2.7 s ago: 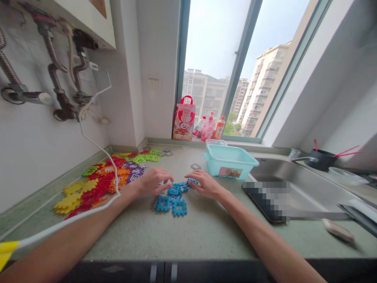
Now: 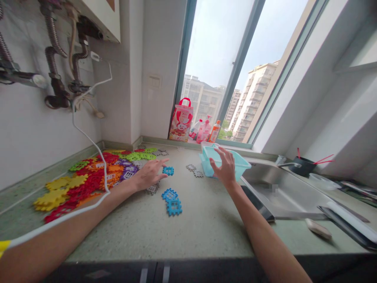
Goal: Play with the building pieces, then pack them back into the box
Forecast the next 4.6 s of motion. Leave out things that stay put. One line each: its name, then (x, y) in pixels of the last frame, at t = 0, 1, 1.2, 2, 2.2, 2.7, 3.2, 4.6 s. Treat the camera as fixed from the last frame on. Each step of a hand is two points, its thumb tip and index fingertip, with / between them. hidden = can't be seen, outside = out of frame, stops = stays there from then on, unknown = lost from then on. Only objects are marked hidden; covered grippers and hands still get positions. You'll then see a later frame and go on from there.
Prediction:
blue square building piece: (174, 208) (174, 208) (174, 208) (174, 208) (174, 208) (174, 208) (178, 191) (190, 172)
blue toothed building piece: (170, 195) (170, 195) (170, 195) (170, 195) (170, 195) (171, 195) (169, 185) hidden
blue gear building piece: (168, 171) (229, 154) (224, 157) hidden hidden hidden hidden hidden
left hand: (168, 176)/(171, 162) (163, 185)/(157, 190) (161, 188)/(157, 191) (168, 183)/(173, 180) (172, 198)/(177, 174) (172, 200)/(176, 177) (173, 189)/(174, 176) (171, 189)/(172, 180)
right hand: (211, 159)/(213, 150) (228, 155)/(231, 149) (224, 157)/(226, 152) (180, 195)/(179, 170) (178, 193)/(179, 169) (177, 193)/(180, 174) (174, 202)/(169, 189) (188, 178)/(189, 170)

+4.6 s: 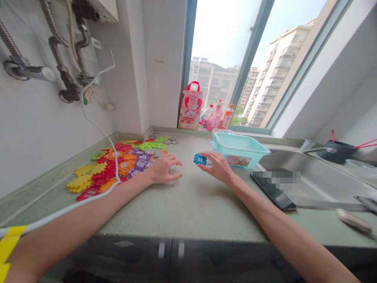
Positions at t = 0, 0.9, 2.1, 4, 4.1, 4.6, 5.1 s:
blue square building piece: (200, 160) (233, 145) hidden hidden hidden hidden hidden
left hand: (181, 176)/(182, 167) (183, 176)/(180, 163) (153, 153)/(158, 151) (170, 172)/(167, 166) (170, 174)/(163, 165) (176, 169)/(179, 166) (179, 183)/(185, 172)
right hand: (199, 166)/(199, 158) (233, 144)/(236, 147) (209, 159)/(204, 149) (203, 169)/(197, 155) (203, 169)/(197, 156) (201, 170)/(196, 160) (195, 167)/(190, 166)

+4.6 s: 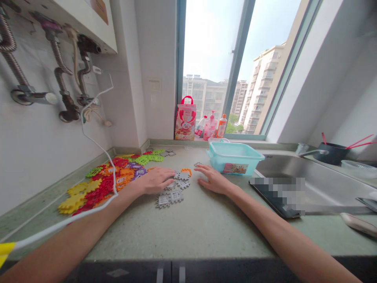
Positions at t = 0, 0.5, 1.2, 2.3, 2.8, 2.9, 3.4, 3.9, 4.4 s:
grey gear building piece: (182, 176) (182, 176) (182, 176) (182, 172) (222, 150) (222, 153) hidden hidden hidden
bunch of grey building pieces: (171, 187) (171, 188) (167, 192) (167, 190) (168, 193) (168, 193) (168, 193) (171, 187) (171, 179)
left hand: (173, 181)/(177, 178) (177, 196)/(183, 184) (164, 176)/(171, 174) (165, 181)/(170, 184) (167, 182)/(168, 180) (168, 181)/(168, 180) (167, 181)/(169, 175) (167, 189)/(169, 184) (167, 179)/(168, 174)
right hand: (199, 180)/(193, 170) (193, 178)/(188, 177) (197, 174)/(193, 170) (188, 180)/(186, 176) (226, 152)/(226, 152) (226, 153)/(226, 154) (226, 155)/(226, 158) (205, 174)/(199, 170) (201, 178)/(194, 174)

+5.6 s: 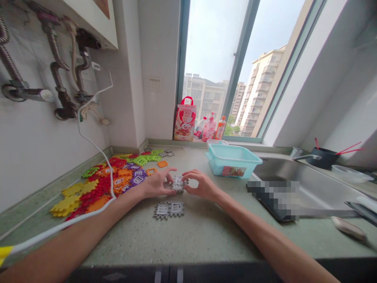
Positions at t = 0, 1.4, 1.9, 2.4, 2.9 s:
bunch of grey building pieces: (177, 182) (194, 167) (225, 153) (223, 155) hidden
left hand: (174, 194)/(176, 172) (175, 190)/(178, 171) (172, 183)/(175, 174) (171, 182)/(172, 176) (171, 181)/(173, 180)
right hand: (185, 188)/(182, 183) (198, 174)/(193, 168) (228, 157)/(227, 152) (227, 157)/(226, 156) (185, 204)/(179, 191)

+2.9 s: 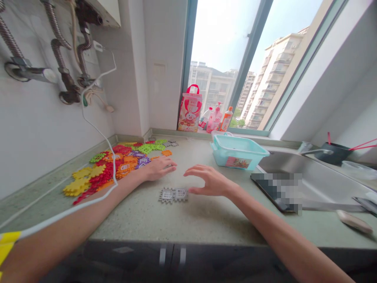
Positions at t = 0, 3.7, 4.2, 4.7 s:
right hand: (189, 190)/(183, 178) (230, 147)/(229, 152) (230, 148)/(228, 151) (202, 163)/(196, 155)

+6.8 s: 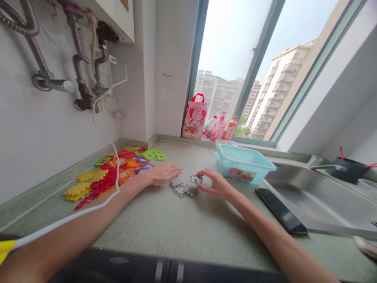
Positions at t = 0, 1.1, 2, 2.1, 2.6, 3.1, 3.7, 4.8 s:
grey gear building piece: (196, 180) (222, 156) hidden hidden hidden hidden hidden hidden
grey toothed building pieces: (180, 189) (176, 186) (187, 184) (188, 183) (191, 179) (195, 184) (196, 179) hidden
left hand: (179, 175)/(183, 170) (172, 189)/(176, 180) (184, 192)/(187, 171) (186, 190)/(187, 168) (188, 187)/(188, 165) (185, 181)/(188, 171) unknown
right hand: (198, 185)/(196, 179) (225, 163)/(224, 157) (193, 195)/(188, 182) (192, 193)/(188, 182) (198, 185)/(192, 179) (201, 184)/(197, 177) (203, 184)/(199, 180) (221, 164)/(217, 162)

